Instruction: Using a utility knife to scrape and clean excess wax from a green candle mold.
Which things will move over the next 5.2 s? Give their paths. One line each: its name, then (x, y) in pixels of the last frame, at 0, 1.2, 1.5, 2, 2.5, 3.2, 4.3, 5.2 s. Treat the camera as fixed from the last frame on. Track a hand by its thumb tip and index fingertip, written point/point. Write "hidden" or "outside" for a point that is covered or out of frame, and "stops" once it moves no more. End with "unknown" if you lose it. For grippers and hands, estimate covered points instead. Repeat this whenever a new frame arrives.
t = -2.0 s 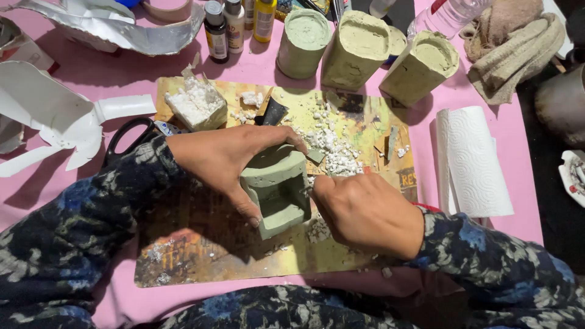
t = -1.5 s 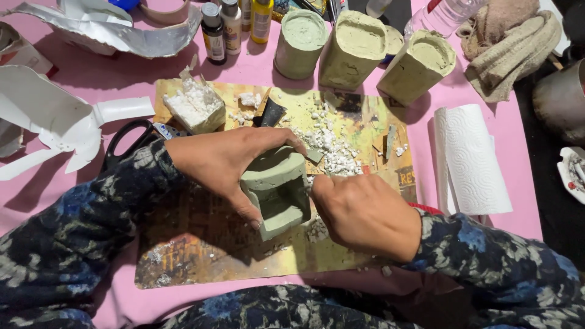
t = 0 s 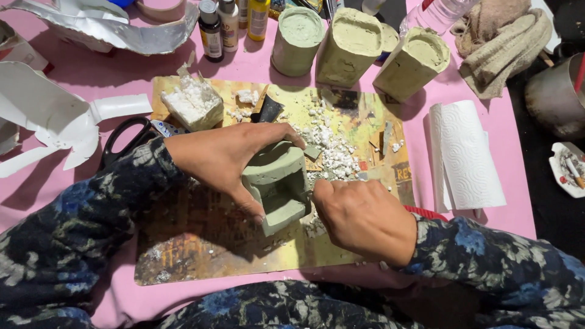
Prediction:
left hand: (260, 218)/(302, 147) (272, 220)/(301, 141) (272, 220)/(301, 141) (278, 220)/(298, 139) (279, 221)/(299, 140) (268, 221)/(301, 144) stops
right hand: (326, 206)/(332, 198) (334, 201)/(338, 192) (336, 207)/(339, 200) (334, 202)/(340, 194) (332, 196)/(338, 188) (335, 208)/(338, 200) (330, 209)/(338, 203) (316, 202)/(337, 215)

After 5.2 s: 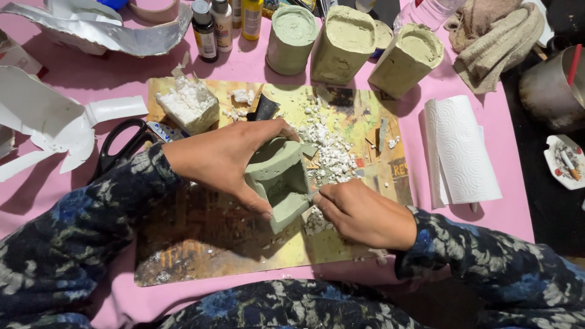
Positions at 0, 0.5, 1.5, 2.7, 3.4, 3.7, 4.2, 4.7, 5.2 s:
green block mold with square cavity: (278, 185) (265, 180) (270, 181) (279, 184) (293, 189) (296, 194) stops
red utility knife: (366, 207) (365, 203) (356, 212) (363, 248) (382, 214) (383, 219) (384, 217) (387, 212) (384, 216)
left hand: (268, 216)/(295, 139) (243, 207)/(289, 140) (253, 207)/(290, 140) (270, 217)/(289, 140) (295, 223)/(292, 141) (300, 229)/(297, 149) (300, 237)/(296, 152) stops
right hand: (313, 198)/(335, 211) (319, 196)/(338, 199) (304, 198)/(325, 207) (313, 198)/(328, 213) (332, 224)/(347, 218) (327, 229)/(343, 222) (333, 219)/(347, 213) (340, 211)/(349, 208) (330, 222)/(343, 216)

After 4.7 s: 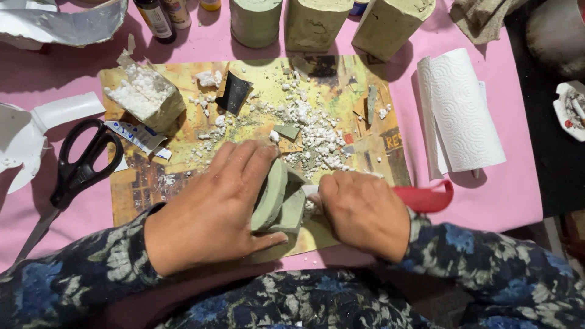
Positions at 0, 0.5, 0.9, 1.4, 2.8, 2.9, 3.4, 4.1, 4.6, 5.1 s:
red utility knife: (378, 196) (375, 201) (375, 196) (374, 191) (374, 188) (374, 188) (372, 183) (375, 179) (375, 179) (381, 194)
left hand: (283, 242)/(272, 146) (283, 240)/(269, 145) (282, 240)/(268, 145) (284, 240)/(269, 146) (277, 236)/(268, 141) (260, 234)/(269, 138) (268, 230)/(267, 135) (269, 235)/(273, 143) stops
right hand: (329, 198)/(337, 194) (317, 211)/(332, 204) (318, 204)/(332, 196) (309, 197)/(329, 193) (314, 198)/(335, 193) (320, 203)/(344, 195) (337, 193)/(334, 182) (325, 187)/(328, 178) (324, 186)/(326, 176) (323, 196)/(330, 193)

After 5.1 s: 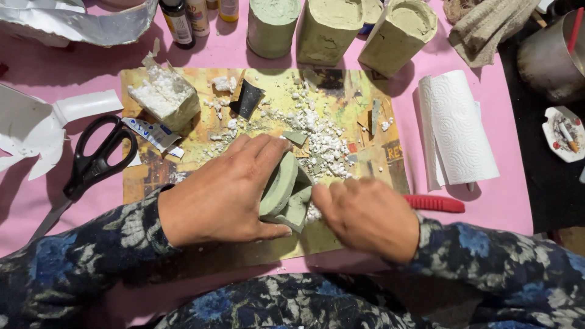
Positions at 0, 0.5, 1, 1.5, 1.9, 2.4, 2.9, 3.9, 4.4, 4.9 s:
green block mold with square cavity: (285, 192) (279, 190) (249, 172) (249, 171) (249, 165) (244, 159) (243, 154) (244, 150) stops
red utility knife: (388, 201) (389, 186) (361, 166) (348, 166) (350, 149) (352, 162) (332, 169) (335, 170) (333, 169) (331, 177)
left hand: (283, 234)/(285, 144) (267, 234)/(284, 137) (216, 203)/(274, 127) (215, 195)/(273, 120) (246, 244)/(228, 98) (244, 203)/(222, 127) (238, 181)/(244, 140) (243, 189)/(249, 129) (241, 195)/(246, 124) (243, 197)/(246, 124)
right hand: (332, 201)/(338, 199) (326, 191)/(349, 188) (304, 184)/(322, 178) (309, 174)/(318, 166) (339, 120)/(325, 119) (320, 162)/(337, 167) (291, 170)/(310, 171) (297, 175)/(308, 169) (299, 169)/(305, 167) (295, 177)/(302, 176)

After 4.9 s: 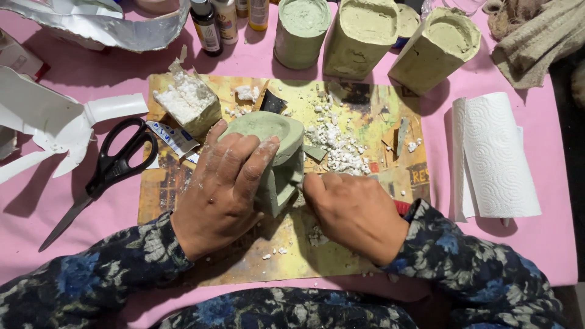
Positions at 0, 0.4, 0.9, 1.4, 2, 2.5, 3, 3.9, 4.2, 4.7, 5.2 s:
green block mold with square cavity: (268, 164) (268, 164) (269, 166) (270, 168) (280, 187) (282, 206) (282, 188) (293, 189) (295, 189) (298, 188) (285, 180)
red utility knife: (356, 196) (356, 200) (350, 206) (356, 189) (378, 188) (400, 168) (389, 182) (360, 207) (361, 205) (372, 196) (381, 171)
left hand: (265, 210)/(274, 141) (260, 191)/(275, 144) (264, 192)/(278, 150) (269, 196)/(279, 156) (270, 227)/(258, 135) (264, 164)/(293, 178) (271, 237)/(264, 144) (299, 244)/(288, 158) (302, 246)/(293, 162) (298, 244)/(287, 153) (265, 229)/(258, 157)
right hand: (318, 193)/(325, 192) (317, 200)/(324, 197) (313, 211)/(316, 202) (313, 191)/(327, 187) (333, 197)/(365, 188) (355, 162)/(381, 169) (354, 170)/(371, 178) (317, 203)/(341, 208) (314, 202)/(336, 204) (331, 189)/(354, 199) (341, 168)/(361, 169)

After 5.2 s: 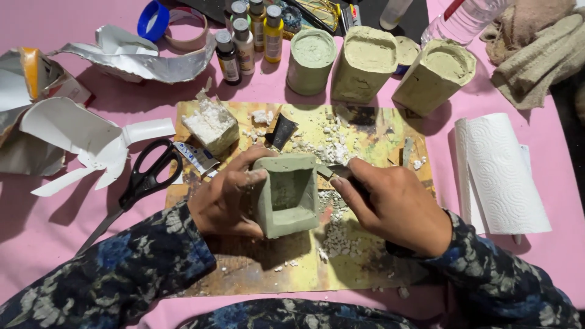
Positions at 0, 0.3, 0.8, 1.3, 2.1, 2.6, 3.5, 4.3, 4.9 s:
green block mold with square cavity: (286, 195) (285, 199) (284, 197) (298, 231) (296, 231) (296, 231) (299, 226) stops
red utility knife: (375, 187) (378, 185) (368, 202) (384, 190) stops
small piece of sandpaper: (407, 154) (407, 154) (407, 154) (405, 141) (324, 159) (321, 164) (318, 178) (301, 196) (311, 207)
left hand: (269, 243)/(263, 174) (269, 248)/(262, 180) (270, 239)/(262, 155) (283, 279)/(285, 187) (309, 161)/(312, 146) (290, 188)/(294, 168) (276, 270)/(287, 177) (291, 269)/(299, 183) (289, 272)/(302, 186)
right hand: (338, 185)/(357, 186) (337, 186)/(356, 187) (344, 195)/(345, 180) (391, 161)/(411, 142) (334, 163)/(333, 128) (343, 165)/(333, 130) (323, 192)/(325, 181) (315, 214)/(312, 198) (328, 228)/(322, 213)

